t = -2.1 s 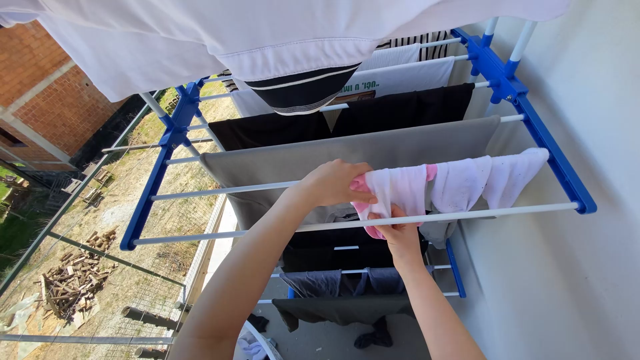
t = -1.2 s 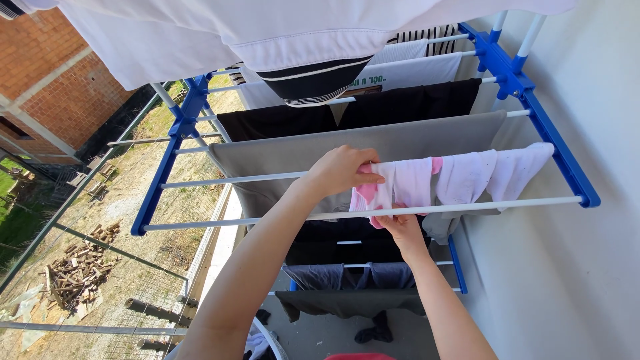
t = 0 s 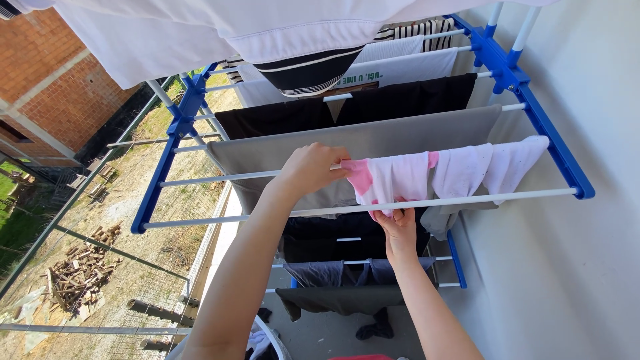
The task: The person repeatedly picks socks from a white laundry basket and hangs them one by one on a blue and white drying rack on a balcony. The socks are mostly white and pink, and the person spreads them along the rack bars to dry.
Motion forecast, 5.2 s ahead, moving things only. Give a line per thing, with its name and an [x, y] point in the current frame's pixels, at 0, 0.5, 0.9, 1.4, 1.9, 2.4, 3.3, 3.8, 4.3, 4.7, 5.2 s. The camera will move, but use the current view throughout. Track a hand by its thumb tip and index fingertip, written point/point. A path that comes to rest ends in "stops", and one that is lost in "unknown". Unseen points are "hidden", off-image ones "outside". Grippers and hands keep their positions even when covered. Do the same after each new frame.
white sock: hidden hidden hidden hidden [249, 338] [249, 338] [244, 337] [243, 340] [218, 336] [236, 336] [264, 316]
left hand: [346, 174]/[349, 163] [345, 176]/[351, 152] [318, 196]/[315, 173] [217, 272]/[215, 258] [173, 350]/[172, 339] outside [250, 347]/[258, 344] [249, 341]/[258, 352] [224, 348]/[225, 343] [231, 339]/[236, 333] [248, 331]/[257, 325]
right hand: [373, 207]/[395, 198] [379, 208]/[394, 206] [378, 224]/[386, 224] [332, 247]/[338, 245] [262, 295]/[261, 291] [231, 339]/[231, 336] [258, 347]/[260, 347] [257, 358]/[257, 356] [239, 339]/[237, 339] [244, 306]/[248, 295] [290, 300]/[293, 289]

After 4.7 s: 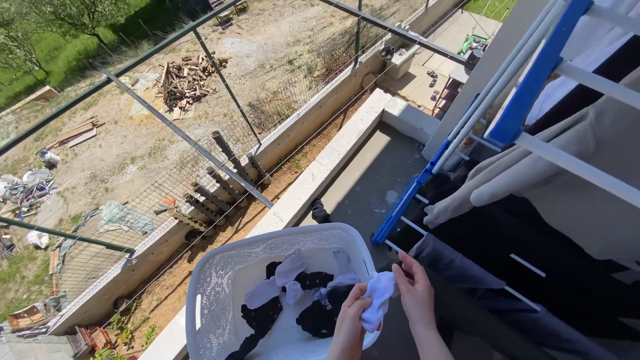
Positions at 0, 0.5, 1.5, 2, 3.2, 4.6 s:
white sock: [378, 298] [459, 328] outside outside outside outside
left hand: [371, 297]/[377, 293] [434, 335]/[447, 336] [442, 312]/[450, 310] [520, 319]/[514, 329] outside [561, 293]/[559, 291]
right hand: [395, 267]/[399, 254] [489, 325]/[492, 309] outside/[518, 340] [557, 346]/[553, 328] outside outside

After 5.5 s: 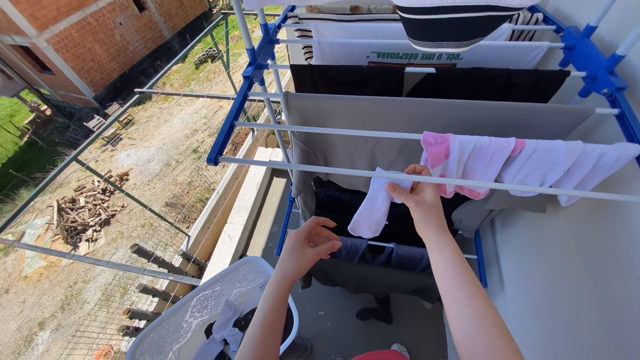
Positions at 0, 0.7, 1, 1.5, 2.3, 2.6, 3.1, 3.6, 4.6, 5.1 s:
white sock: [376, 203] [385, 193] [385, 175] [395, 133] [399, 155] stops
left hand: [340, 242]/[335, 227] [407, 167]/[403, 148] [406, 130]/[402, 137] [415, 71]/[413, 77] [402, 156]/[388, 147] [402, 160]/[390, 155] [402, 160]/[391, 153] [386, 151]/[383, 143] [345, 135]/[348, 122] [249, 210]/[250, 201]
right hand: [386, 185]/[406, 172] [390, 169]/[416, 152] [388, 168]/[410, 148] [376, 181]/[387, 166] [395, 167]/[400, 170] [393, 170]/[393, 171] [389, 170]/[395, 160] [393, 171]/[399, 164] [380, 188]/[388, 181] [327, 218]/[328, 215]

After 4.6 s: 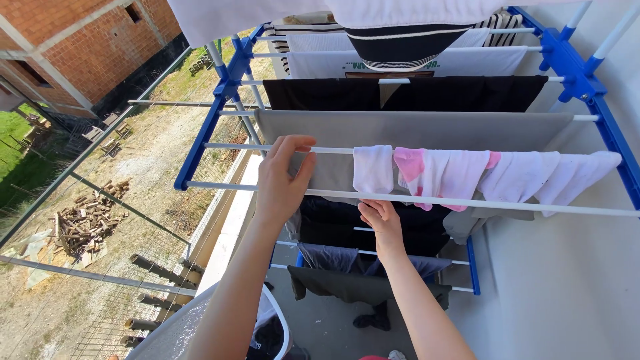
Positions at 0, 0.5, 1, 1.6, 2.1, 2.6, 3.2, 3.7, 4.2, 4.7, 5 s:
black socks with white lettering: hidden [263, 344] [263, 344] [263, 344] [256, 344] [249, 354] outside outside stops
left hand: [312, 156]/[314, 143] [221, 235]/[220, 226] [177, 303]/[174, 295] outside/[200, 354] [253, 359]/[250, 349] [254, 349]/[250, 342] outside outside/[243, 351] [237, 346]/[240, 337] [229, 347]/[230, 335] [238, 352]/[240, 345]
right hand: [359, 204]/[369, 194] [307, 236]/[309, 232] [264, 275]/[266, 273] [246, 316]/[246, 315] [265, 341]/[271, 329] outside/[262, 356] [276, 344]/[273, 340] [259, 325]/[249, 314] [271, 352]/[274, 351] [277, 328]/[275, 326] [280, 324]/[279, 325]

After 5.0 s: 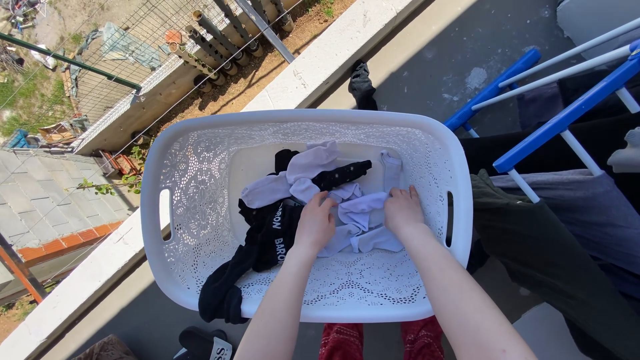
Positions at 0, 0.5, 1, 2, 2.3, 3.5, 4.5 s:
white sock: [364, 209] [362, 223] [397, 245] outside hidden hidden hidden
left hand: [328, 216]/[335, 207] [365, 233]/[366, 215] [392, 268]/[370, 248] outside unknown
right hand: [392, 212]/[389, 210] [365, 228]/[361, 211] [408, 226]/[400, 228] unknown

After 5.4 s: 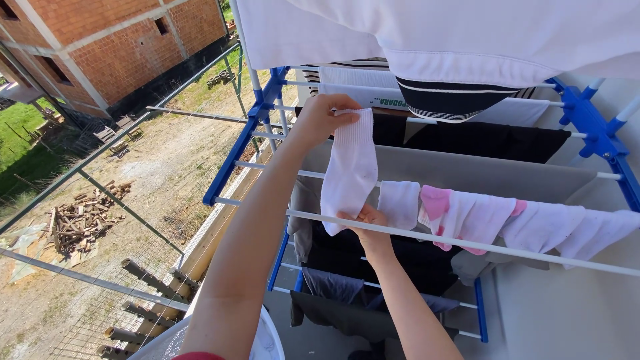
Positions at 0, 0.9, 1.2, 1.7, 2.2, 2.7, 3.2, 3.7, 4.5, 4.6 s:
white sock: [350, 172] [346, 200] [344, 201] [349, 201] [345, 199] [345, 192] [345, 192] [345, 192] hidden hidden
left hand: [358, 116]/[362, 108] [355, 178]/[346, 187] [358, 157]/[339, 188] [353, 166]/[342, 181] [322, 174]/[328, 168] [284, 233]/[288, 222] [247, 279]/[248, 265] [167, 335]/[166, 323] outside outside
right hand: [337, 217]/[345, 205] [336, 221]/[348, 208] [331, 223]/[342, 208] [343, 222]/[350, 225] [342, 228]/[356, 218] [335, 250]/[341, 241] [291, 274]/[290, 267] [239, 308]/[237, 303] [216, 344]/[216, 342] [221, 347]/[221, 346]

